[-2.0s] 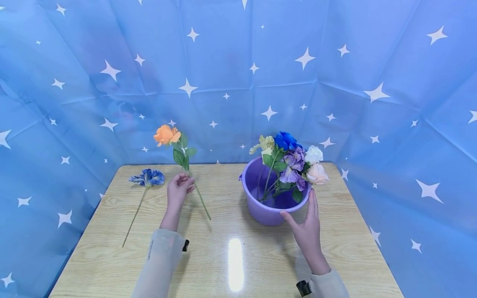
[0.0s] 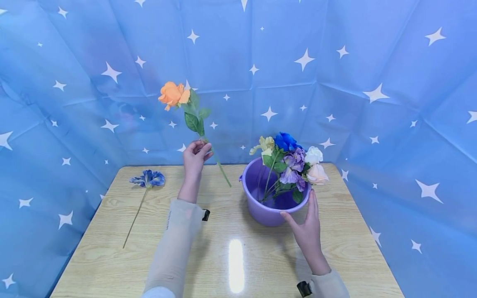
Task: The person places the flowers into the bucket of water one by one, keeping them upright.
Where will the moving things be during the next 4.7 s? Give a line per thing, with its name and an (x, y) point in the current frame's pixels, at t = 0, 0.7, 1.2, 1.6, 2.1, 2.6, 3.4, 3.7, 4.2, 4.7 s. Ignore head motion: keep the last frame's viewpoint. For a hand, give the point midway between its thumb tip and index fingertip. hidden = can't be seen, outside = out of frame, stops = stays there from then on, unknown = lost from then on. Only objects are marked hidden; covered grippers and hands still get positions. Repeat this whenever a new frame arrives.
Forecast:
orange rose with leafy stem: (195, 122) (210, 115) (219, 117) (223, 122) (226, 128) (235, 133) (253, 139) (257, 141) (264, 150) (254, 157)
left hand: (214, 144) (228, 138) (237, 141) (240, 146) (243, 151) (251, 157) (262, 163) (265, 166) (268, 170) (258, 166)

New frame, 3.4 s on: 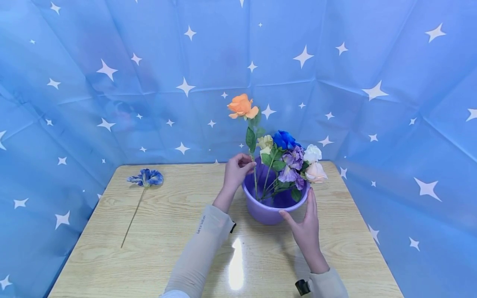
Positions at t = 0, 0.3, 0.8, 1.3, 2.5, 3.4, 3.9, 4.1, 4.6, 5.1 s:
orange rose with leafy stem: (252, 137) (256, 140) (262, 148) (253, 156) stops
left hand: (260, 162) (263, 165) (266, 168) (257, 165) (232, 160) (207, 158) (191, 162) (184, 164) (164, 172) (147, 185)

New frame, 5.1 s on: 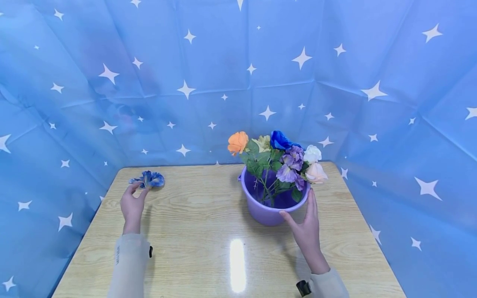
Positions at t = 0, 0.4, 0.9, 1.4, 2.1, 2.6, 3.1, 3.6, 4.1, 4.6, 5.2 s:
blue iris with thin stem: (147, 185) (147, 185) (147, 185) (149, 188) (152, 188) (153, 185) (156, 182) (161, 179) (168, 176) (182, 174) (193, 169)
left hand: (148, 186) (142, 193) (143, 203) (149, 206) (155, 208) (156, 204) (160, 200) (166, 196) (173, 194) (187, 193) (202, 188)

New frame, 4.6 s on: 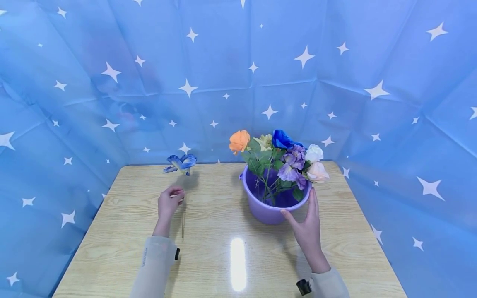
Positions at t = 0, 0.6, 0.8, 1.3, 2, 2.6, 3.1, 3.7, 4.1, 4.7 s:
blue iris with thin stem: (184, 172) (195, 167) (197, 165) (198, 154) (205, 137) (223, 124) (247, 133) (254, 164) stops
left hand: (188, 192) (203, 187) (206, 184) (211, 172) (223, 155) (242, 145) (260, 155) (259, 172) (246, 158) (222, 148)

